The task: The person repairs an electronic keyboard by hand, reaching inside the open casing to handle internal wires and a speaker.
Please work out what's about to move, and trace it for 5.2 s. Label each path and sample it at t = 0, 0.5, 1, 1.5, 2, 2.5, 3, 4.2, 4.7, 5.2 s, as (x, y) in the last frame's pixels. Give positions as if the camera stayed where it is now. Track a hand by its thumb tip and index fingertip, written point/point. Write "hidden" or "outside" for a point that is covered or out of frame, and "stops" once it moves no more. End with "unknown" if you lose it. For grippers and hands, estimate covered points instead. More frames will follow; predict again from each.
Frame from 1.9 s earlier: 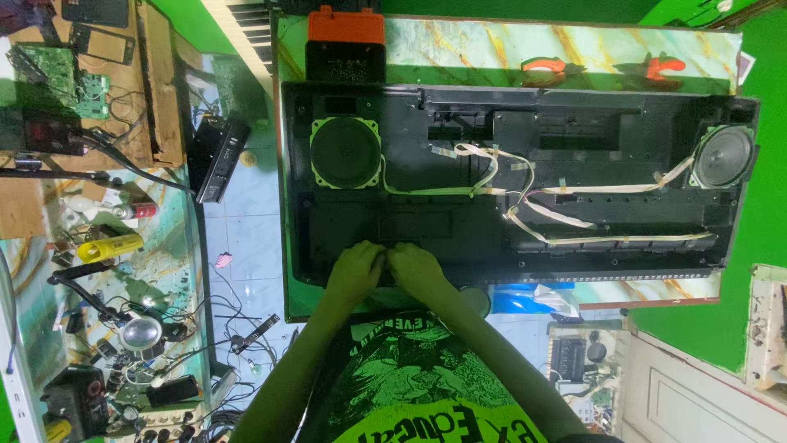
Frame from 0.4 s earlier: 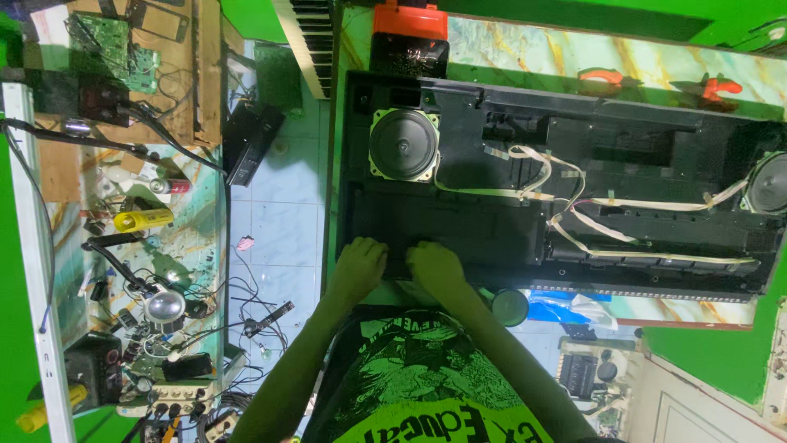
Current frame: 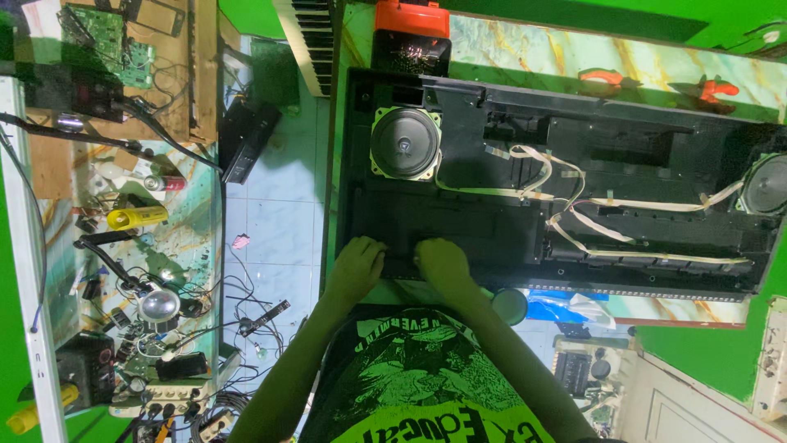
small crumpled used wipe: (417, 260) (432, 259) (408, 259) (379, 259) (378, 260) (368, 252) (369, 259) (369, 215) (364, 226) (366, 212)
left hand: (382, 255)/(383, 247) (382, 255)/(386, 246) (382, 256)/(383, 247) (359, 253)/(361, 244) (358, 254)/(360, 246) (351, 251)/(349, 243) (349, 257)/(349, 249) (349, 229)/(348, 221) stops
right hand: (419, 260)/(422, 260) (433, 261)/(436, 257) (402, 260)/(401, 256) (379, 263)/(375, 259) (378, 260)/(374, 256) (372, 255)/(368, 253) (371, 261)/(371, 259) (372, 231)/(367, 218) (370, 235)/(366, 225) (363, 238)/(364, 231)

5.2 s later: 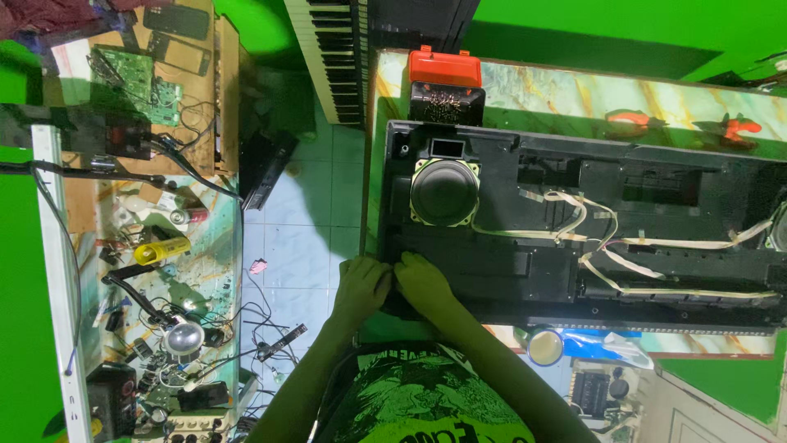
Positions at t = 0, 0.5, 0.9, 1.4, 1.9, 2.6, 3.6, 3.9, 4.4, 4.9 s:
left hand: (388, 276)/(388, 267) (392, 259)/(391, 248) (395, 253)/(392, 241) (375, 245)/(375, 233) (373, 245)/(375, 236) (378, 284)/(378, 273) (409, 311)/(410, 300) (422, 314)/(423, 303) (441, 316)/(441, 304) (447, 316)/(447, 307)
right hand: (400, 281)/(400, 274) (406, 253)/(408, 245) (405, 253)/(410, 246) (381, 244)/(387, 239) (386, 239)/(386, 233) (382, 303)/(386, 294) (415, 311)/(420, 304) (438, 312)/(444, 305) (444, 312)/(452, 304) (453, 309)/(458, 302)

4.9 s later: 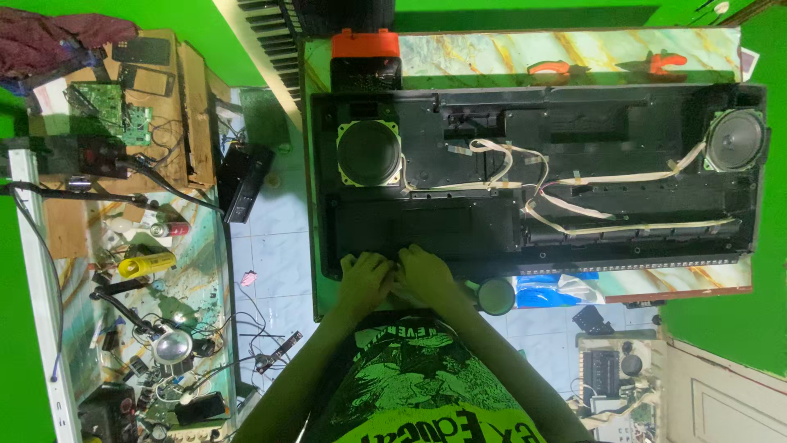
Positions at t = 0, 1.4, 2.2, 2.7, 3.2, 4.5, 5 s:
small crumpled used wipe: hidden (441, 244) (434, 281) (428, 299) (427, 283) hidden hidden
left hand: (392, 274)/(391, 266) (421, 257)/(418, 243) (425, 279)/(424, 262) (414, 304)/(412, 290) (408, 311)/(407, 294) (601, 307)/(615, 291) (637, 288)/(643, 266)
right hand: (399, 268)/(404, 262) (443, 249)/(441, 237) (442, 278)/(439, 271) (431, 301)/(431, 291) (427, 296)/(429, 278) (616, 310)/(631, 299) (661, 292)/(667, 275)

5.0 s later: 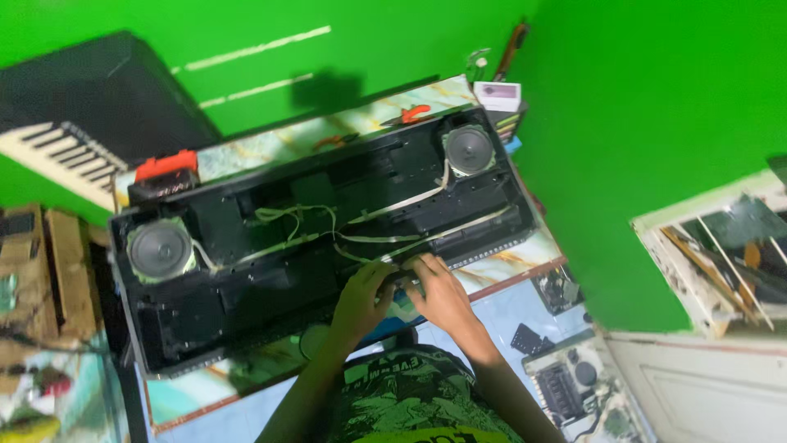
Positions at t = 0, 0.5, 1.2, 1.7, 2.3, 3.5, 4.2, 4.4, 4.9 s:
fresh white wipe: hidden (402, 305) (395, 299) (390, 298) (387, 306) (387, 272) (316, 295) (302, 308) (304, 315)
left hand: (392, 288)/(392, 268) (392, 309)/(386, 288) (393, 307)/(388, 289) (394, 300)/(388, 280) (398, 302)/(395, 288) (363, 282)/(367, 275) (306, 308)/(309, 299) (297, 314)/(302, 307) (294, 319)/(288, 302)
right hand: (410, 285)/(409, 269) (402, 322)/(396, 291) (411, 298)/(406, 288) (404, 297)/(398, 287) (404, 294)/(398, 285) (415, 260)/(410, 260) (332, 299)/(332, 287) (310, 321)/(307, 307) (313, 329)/(304, 314)

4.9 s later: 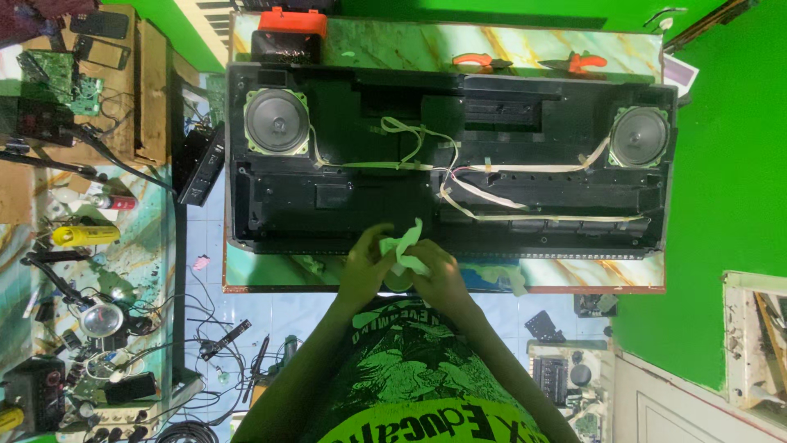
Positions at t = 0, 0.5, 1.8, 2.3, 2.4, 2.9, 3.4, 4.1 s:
fresh white wipe: (405, 251) (401, 250) (400, 252) (395, 253) (398, 255) (391, 269) (390, 271) (397, 267)
left hand: (394, 252)/(390, 231) (391, 259)/(393, 244) (393, 260)/(398, 259) (394, 263)/(397, 257) (391, 262)/(389, 256) (384, 264)/(382, 258) (382, 264)/(382, 258) (391, 267)/(392, 258)
right hand: (410, 268)/(408, 251) (406, 258)/(419, 238) (407, 258)/(411, 244) (401, 268)/(397, 253) (404, 267)/(405, 255) (393, 279)/(396, 267) (399, 276)/(397, 268) (399, 273)/(401, 261)

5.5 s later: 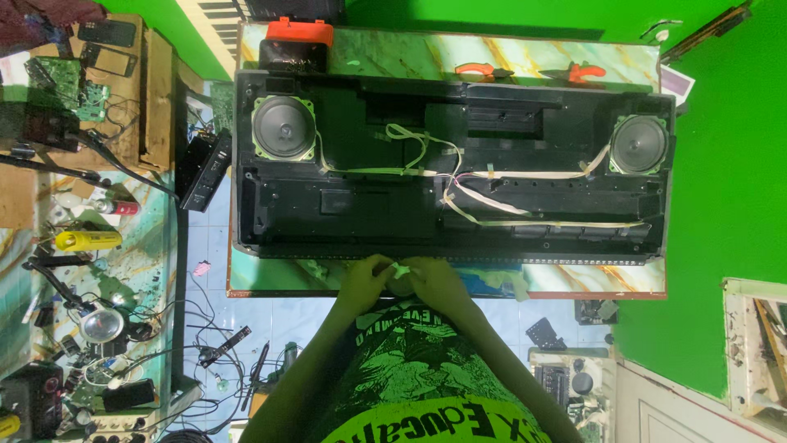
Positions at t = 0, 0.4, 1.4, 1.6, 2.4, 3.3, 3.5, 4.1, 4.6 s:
fresh white wipe: (401, 269) (402, 270) (404, 273) (404, 272) (403, 271) (402, 275) (401, 276) (412, 266) (410, 224)
left hand: (393, 270)/(390, 263) (396, 273)/(395, 263) (395, 275)/(395, 265) (395, 275)/(395, 266) (397, 276)/(397, 268) (398, 279)/(398, 274) (400, 280)/(399, 274) (395, 276)/(394, 259) (392, 233)/(388, 210)
right hand: (409, 273)/(403, 261) (408, 273)/(405, 262) (404, 271)/(405, 266) (404, 272)/(405, 266) (403, 273)/(405, 270) (405, 273)/(408, 272) (407, 274)/(407, 273) (406, 272)/(406, 260) (406, 229)/(406, 217)

